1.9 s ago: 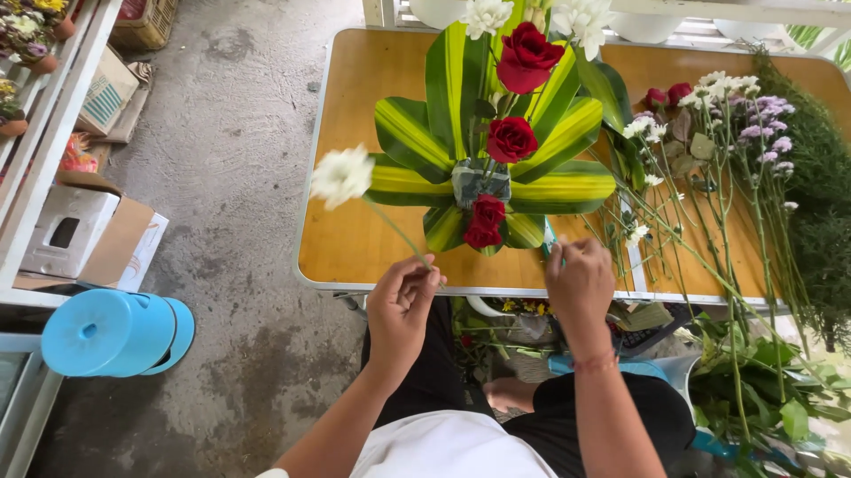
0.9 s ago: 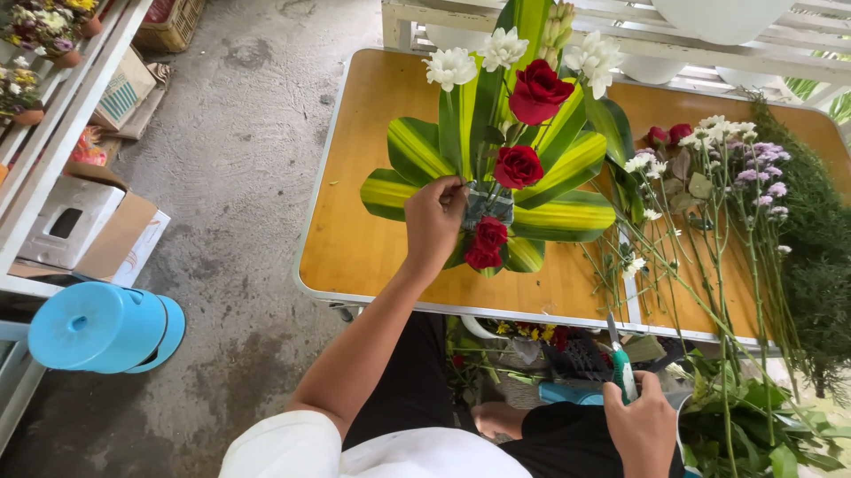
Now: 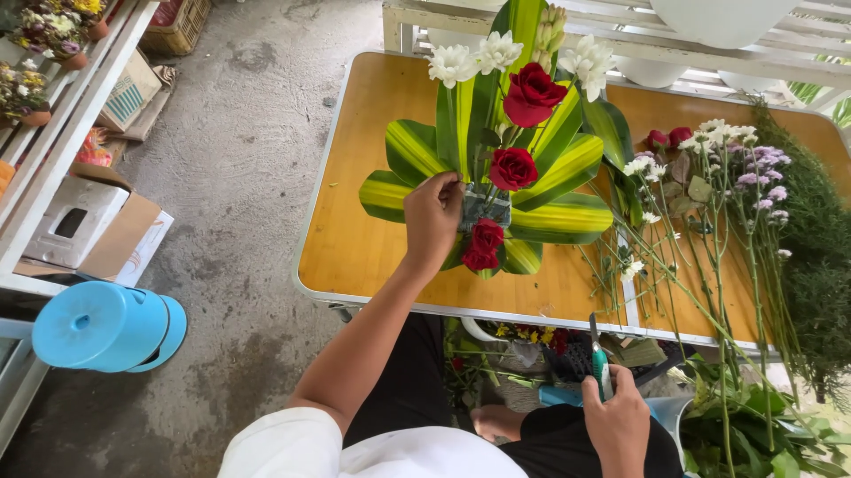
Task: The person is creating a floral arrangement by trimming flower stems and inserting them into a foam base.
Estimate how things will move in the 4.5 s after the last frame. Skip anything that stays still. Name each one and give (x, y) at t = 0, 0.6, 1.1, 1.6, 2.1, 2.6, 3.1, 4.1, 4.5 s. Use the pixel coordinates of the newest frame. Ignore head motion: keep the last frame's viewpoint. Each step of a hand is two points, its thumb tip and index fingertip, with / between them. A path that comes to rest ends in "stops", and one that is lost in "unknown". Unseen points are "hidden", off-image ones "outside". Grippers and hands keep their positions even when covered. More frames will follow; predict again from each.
white chrysanthemum stem: (453, 66) (436, 68) (316, 137) (359, 279) (371, 274) (203, 242) (435, 65) (442, 81) (453, 72)
green-handled knife: (600, 362) (597, 364) (581, 347) (533, 334) (529, 339) (553, 351) (494, 382) (497, 378) (493, 374)
left hand: (464, 186)/(463, 179) (457, 183)/(459, 178) (462, 240)/(463, 233) (519, 333)/(512, 332) (520, 336)/(516, 334) (454, 274)/(450, 273) (455, 179)/(452, 167) (461, 179)/(460, 172) (463, 179)/(460, 172)
right hand: (591, 377)/(598, 378) (589, 380)/(595, 379) (577, 360)/(567, 340) (532, 354)/(536, 314) (531, 354)/(536, 314) (554, 366)/(554, 336) (488, 386)/(483, 387) (492, 386)/(497, 369) (490, 385)/(493, 371)

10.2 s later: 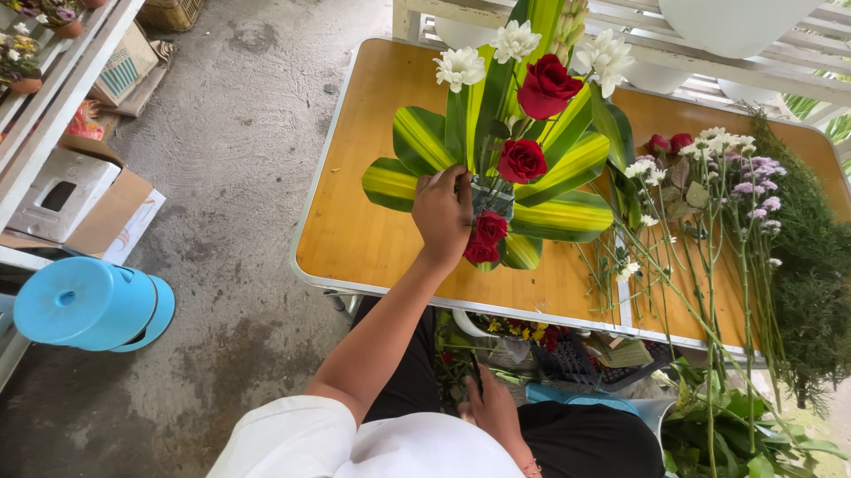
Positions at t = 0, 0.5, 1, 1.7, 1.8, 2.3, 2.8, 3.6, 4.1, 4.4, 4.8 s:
white chrysanthemum stem: (460, 69) (463, 72) (457, 73) (443, 68) (443, 66) (462, 69) (463, 65) (443, 67) (437, 70) (440, 71) (439, 76)

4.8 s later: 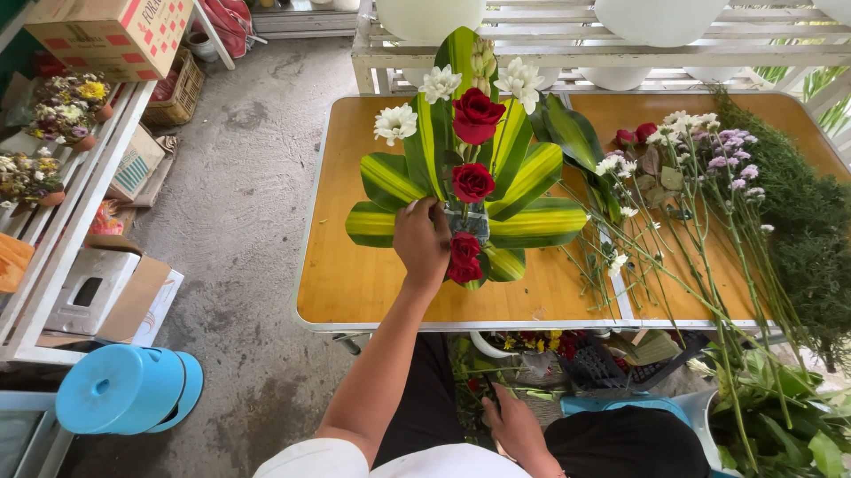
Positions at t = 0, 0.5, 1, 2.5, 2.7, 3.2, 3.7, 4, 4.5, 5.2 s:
white chrysanthemum stem: (395, 125) (395, 128) (384, 128) (402, 112) (407, 109) (397, 114) stops
green-handled knife: (493, 397) (494, 399) (495, 398) (495, 397) (493, 396) (494, 396) (646, 328) (677, 236) (633, 220) (700, 222)
long branching white flower spray: (617, 166) (617, 166) (617, 166) (617, 166) (617, 166) (617, 166) (617, 166) (617, 166) (622, 167) (581, 116)
left hand: (435, 207)/(440, 205) (434, 207)/(441, 207) (437, 207)/(440, 207) (440, 201)/(440, 208) (441, 202)/(442, 211) (442, 204)/(444, 211) (419, 351)/(419, 353) (425, 393)/(426, 390) (425, 390)/(425, 388) (430, 384)/(430, 384)
right hand: (483, 401)/(490, 383) (483, 401)/(491, 384) (483, 402)/(491, 385) (486, 401)/(493, 383) (485, 400)/(494, 383) (485, 400)/(493, 383) (630, 313)/(625, 323) (664, 245)/(665, 251) (626, 235)/(631, 243) (680, 209)/(681, 211)

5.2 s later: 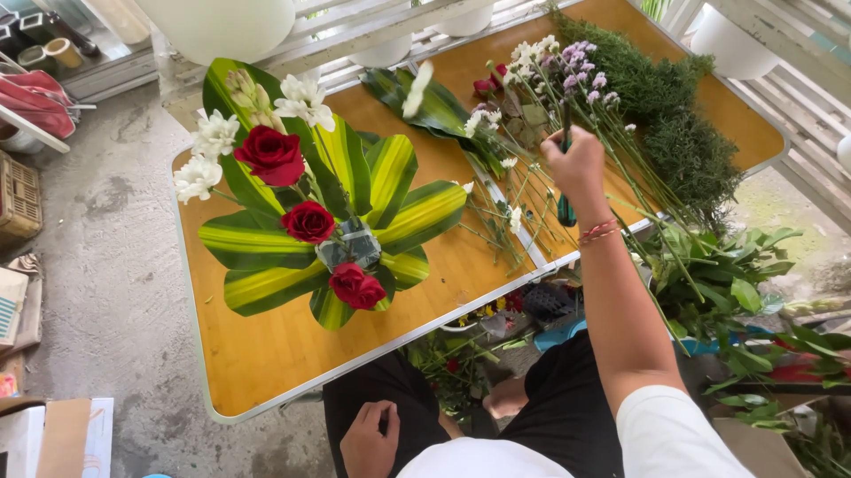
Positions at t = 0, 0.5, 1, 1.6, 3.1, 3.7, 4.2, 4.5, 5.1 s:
green-handled knife: (566, 153) (658, 130) (603, 151) (557, 169) (579, 176) (439, 277) (406, 254) stops
white chrysanthemum stem: hidden hidden hidden (476, 124) (476, 115) (416, 125) (432, 130) (406, 128) (395, 124)
long branching white flower spray: (423, 88) (485, 18) (656, 95) (571, 75) (553, 85) stops
left hand: (392, 409)/(392, 407) (412, 404)/(413, 401) (451, 410)/(453, 408) (431, 414)/(432, 409) (427, 410)/(429, 406) stops
right hand: (545, 147)/(548, 148) (642, 131)/(645, 135) (671, 159)/(677, 158) (549, 183)/(551, 194) (567, 174)/(566, 174) (406, 276)/(405, 274) (375, 258)/(379, 261) stops

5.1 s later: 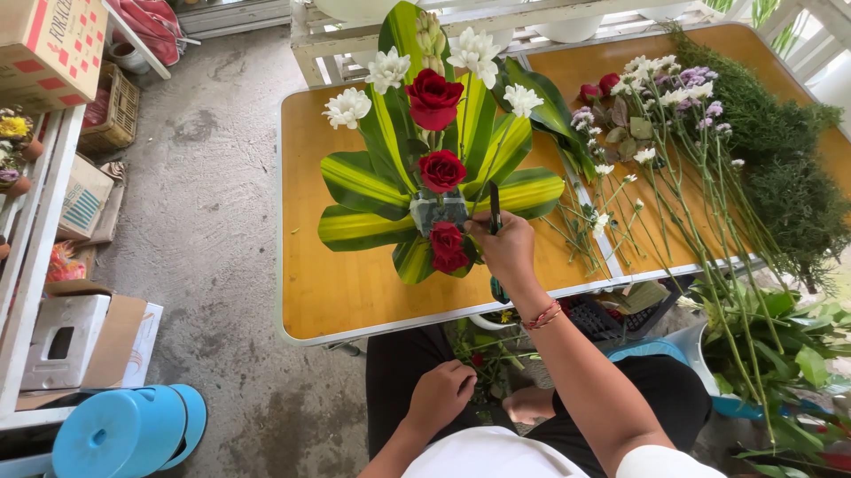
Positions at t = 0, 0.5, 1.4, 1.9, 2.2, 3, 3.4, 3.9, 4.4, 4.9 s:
green-handled knife: (495, 223) (494, 224) (514, 236) (524, 343) (554, 243) (506, 153) (508, 158) (494, 158) (489, 157) (496, 161)
white chrysanthemum stem: (521, 100) (504, 98) (560, 101) (558, 256) (317, 351) (258, 365) (261, 356) (255, 352) stops
left hand: (472, 380)/(474, 379) (473, 379)/(474, 380) (476, 379)/(479, 376) (489, 353)/(491, 346) (428, 347)/(432, 343) (400, 351)/(402, 340) (405, 351)/(408, 340) stops
right hand: (468, 220)/(471, 227) (468, 222)/(471, 228) (481, 231)/(484, 231) (487, 343)/(487, 341) (515, 233)/(523, 223) (482, 157)/(485, 157) (480, 169)/(495, 167) (480, 181)/(490, 179) (470, 177)/(492, 176) (468, 177)/(497, 182)

